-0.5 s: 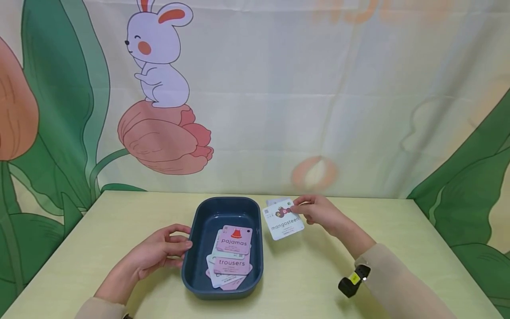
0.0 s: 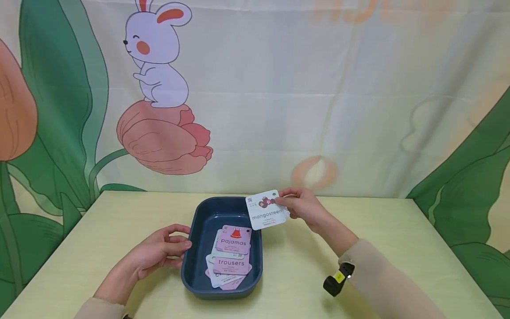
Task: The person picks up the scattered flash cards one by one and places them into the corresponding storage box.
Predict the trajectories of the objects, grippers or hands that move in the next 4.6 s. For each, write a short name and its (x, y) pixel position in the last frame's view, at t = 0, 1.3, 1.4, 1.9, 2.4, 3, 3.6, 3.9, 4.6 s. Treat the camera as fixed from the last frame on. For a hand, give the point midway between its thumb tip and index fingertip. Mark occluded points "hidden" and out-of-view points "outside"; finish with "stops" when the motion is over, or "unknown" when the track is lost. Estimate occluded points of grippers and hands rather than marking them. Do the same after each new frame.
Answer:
mangosteen flash card: (266, 209) (237, 220) (236, 221) (233, 225) (233, 232) stops
noodle flash card: (284, 202) (284, 202) (284, 202) (284, 202) (284, 202) (284, 202) (281, 206) (283, 209) (287, 221)
right hand: (268, 196) (241, 205) (241, 206) (240, 209) (245, 203) (263, 199) (271, 212) (273, 217) (284, 212)

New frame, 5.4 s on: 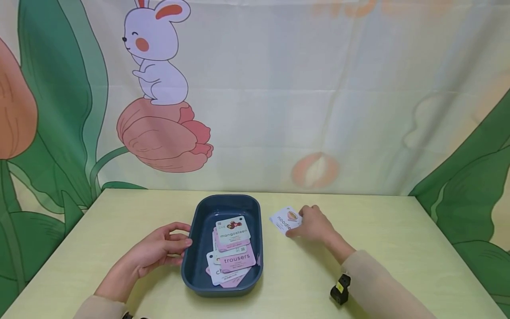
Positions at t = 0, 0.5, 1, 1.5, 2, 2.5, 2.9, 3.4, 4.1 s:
noodle flash card: (286, 220) (287, 218) (288, 221) (288, 223) (287, 216) (267, 215) (245, 231) (228, 253) (231, 263)
right hand: (284, 218) (284, 213) (287, 208) (290, 206) (288, 202) (271, 202) (251, 215) (237, 231) (238, 237)

